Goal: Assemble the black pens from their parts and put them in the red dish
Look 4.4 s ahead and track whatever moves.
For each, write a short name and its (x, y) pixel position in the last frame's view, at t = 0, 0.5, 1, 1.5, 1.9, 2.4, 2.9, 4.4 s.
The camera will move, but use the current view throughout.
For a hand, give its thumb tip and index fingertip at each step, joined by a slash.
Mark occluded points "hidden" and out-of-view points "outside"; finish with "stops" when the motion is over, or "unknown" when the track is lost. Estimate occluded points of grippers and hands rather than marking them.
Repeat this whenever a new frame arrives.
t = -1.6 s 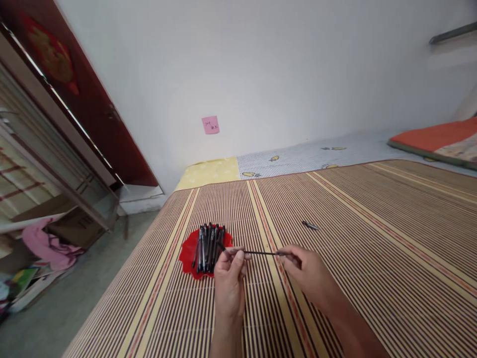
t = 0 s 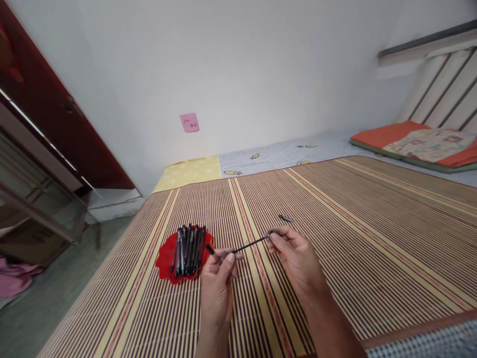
black pen barrel: (215, 256) (216, 257) (217, 257) (242, 255) (243, 256) (244, 256) (246, 259) (242, 266)
thin pen ink refill: (252, 244) (248, 246) (249, 244) (272, 235) (276, 237) (281, 236) (284, 240) (279, 256)
small pen tip: (271, 234) (267, 236) (264, 235) (297, 226) (302, 225) (307, 224) (309, 227) (301, 248)
left hand: (232, 253)/(229, 249) (234, 255)/(232, 250) (235, 254)/(233, 250) (245, 255)/(255, 255) (247, 256)/(254, 248) (247, 258)/(255, 248) (248, 260)/(257, 248) (247, 269)/(257, 256)
right hand: (270, 234)/(268, 231) (268, 235)/(267, 232) (266, 234)/(265, 232) (296, 225)/(295, 224) (301, 224)/(301, 224) (305, 224)/(304, 222) (306, 227)/(306, 223) (299, 251)/(294, 241)

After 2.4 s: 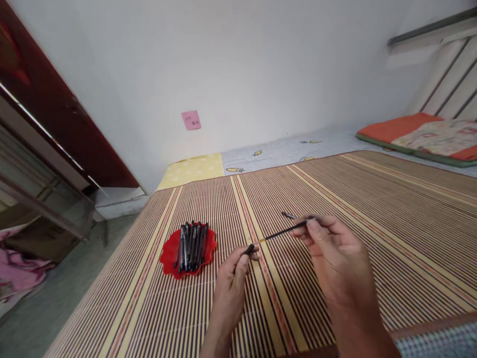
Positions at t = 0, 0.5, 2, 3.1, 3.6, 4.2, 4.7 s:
black pen barrel: (245, 253) (247, 255) (243, 263) (241, 271) (250, 263) (249, 260) (258, 264)
thin pen ink refill: (282, 233) (285, 237) (278, 252) (255, 257) hidden hidden hidden
small pen tip: (309, 221) (312, 224) (303, 245) (263, 248) (262, 239) (261, 237) (267, 240)
left hand: (249, 254)/(256, 245) (249, 257)/(258, 245) (249, 265)/(258, 253) (253, 268)/(258, 259) (257, 263)/(268, 264) (254, 264)/(264, 268) (260, 269)/(272, 279)
right hand: (307, 220)/(306, 218) (308, 224)/(308, 220) (300, 247)/(295, 238) (257, 253)/(252, 251) (255, 240)/(258, 249) (254, 244)/(250, 245) (263, 244)/(260, 251)

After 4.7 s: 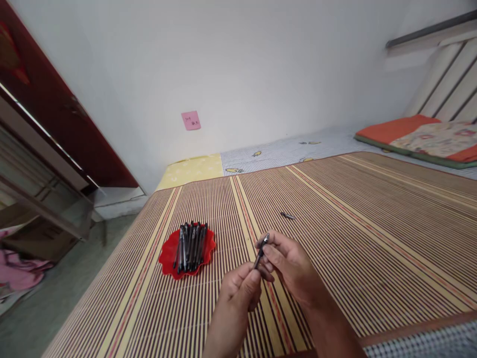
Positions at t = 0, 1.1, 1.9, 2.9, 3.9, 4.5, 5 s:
black pen barrel: (256, 264) (256, 264) (263, 266) (255, 264) (222, 246) (219, 248) (228, 251)
black pen cap: (287, 216) (287, 216) (287, 216) (287, 216) (283, 214) (256, 234) (254, 242)
small pen tip: (266, 240) (266, 239) (277, 246) (273, 247) (245, 237) (242, 238) hidden
left hand: (259, 269)/(270, 278) (259, 269)/(268, 286) (268, 273)/(276, 278) (258, 274)/(265, 259) (212, 246)/(213, 247) (204, 249)/(205, 254) (217, 249)/(215, 255)
right hand: (261, 244)/(259, 250) (257, 250)/(254, 254) (275, 235)/(278, 245) (271, 240)/(272, 249) (286, 215)/(284, 214) (261, 233)/(262, 230) (249, 244)/(251, 241)

